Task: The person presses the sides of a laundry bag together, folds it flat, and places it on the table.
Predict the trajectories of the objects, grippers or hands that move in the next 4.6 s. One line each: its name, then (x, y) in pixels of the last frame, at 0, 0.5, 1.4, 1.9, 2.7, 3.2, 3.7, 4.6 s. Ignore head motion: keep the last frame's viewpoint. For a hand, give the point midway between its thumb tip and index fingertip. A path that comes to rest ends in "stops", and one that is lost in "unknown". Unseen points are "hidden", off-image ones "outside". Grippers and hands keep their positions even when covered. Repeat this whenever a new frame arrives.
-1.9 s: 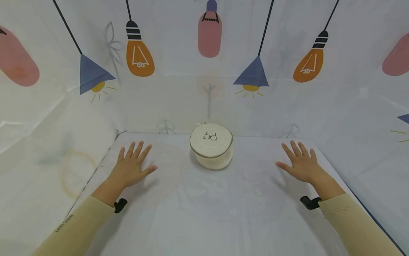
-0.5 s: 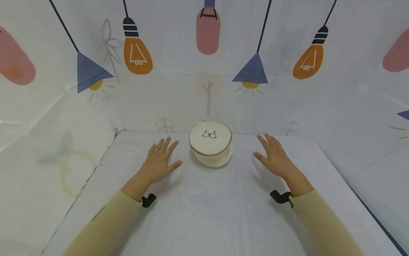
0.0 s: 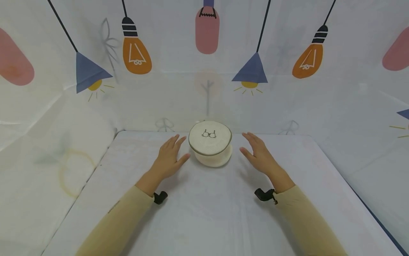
left hand: (187, 146) (191, 141) (194, 133) (197, 134) (199, 132) (200, 131) (203, 134) (206, 139)
right hand: (243, 142) (235, 137) (228, 133) (225, 133) (225, 131) (225, 130) (225, 131) (227, 133)

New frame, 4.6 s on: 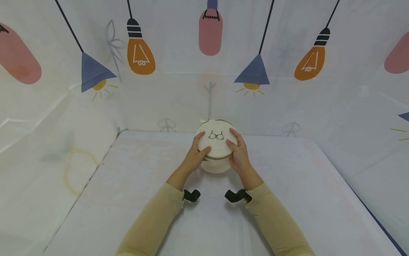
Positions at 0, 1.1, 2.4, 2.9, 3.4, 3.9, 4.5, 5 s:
round white mesh laundry bag: (216, 144) (210, 143) (214, 144) (211, 146) (210, 149) (211, 152) (213, 154) (213, 155)
left hand: (208, 139) (201, 137) (203, 141) (196, 137) (199, 140) (200, 143) stops
right hand: (229, 134) (223, 138) (227, 138) (225, 138) (223, 141) (223, 140) (224, 140) (221, 143)

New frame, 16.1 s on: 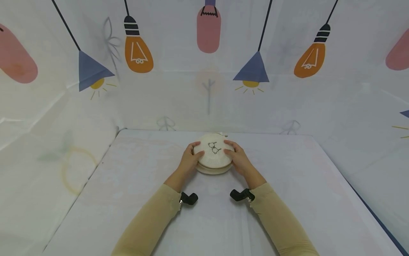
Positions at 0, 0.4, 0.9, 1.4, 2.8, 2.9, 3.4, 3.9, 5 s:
left hand: (202, 147) (201, 148) (201, 149) (201, 149) (206, 157) stops
right hand: (225, 145) (225, 146) (228, 147) (226, 150) (221, 158) stops

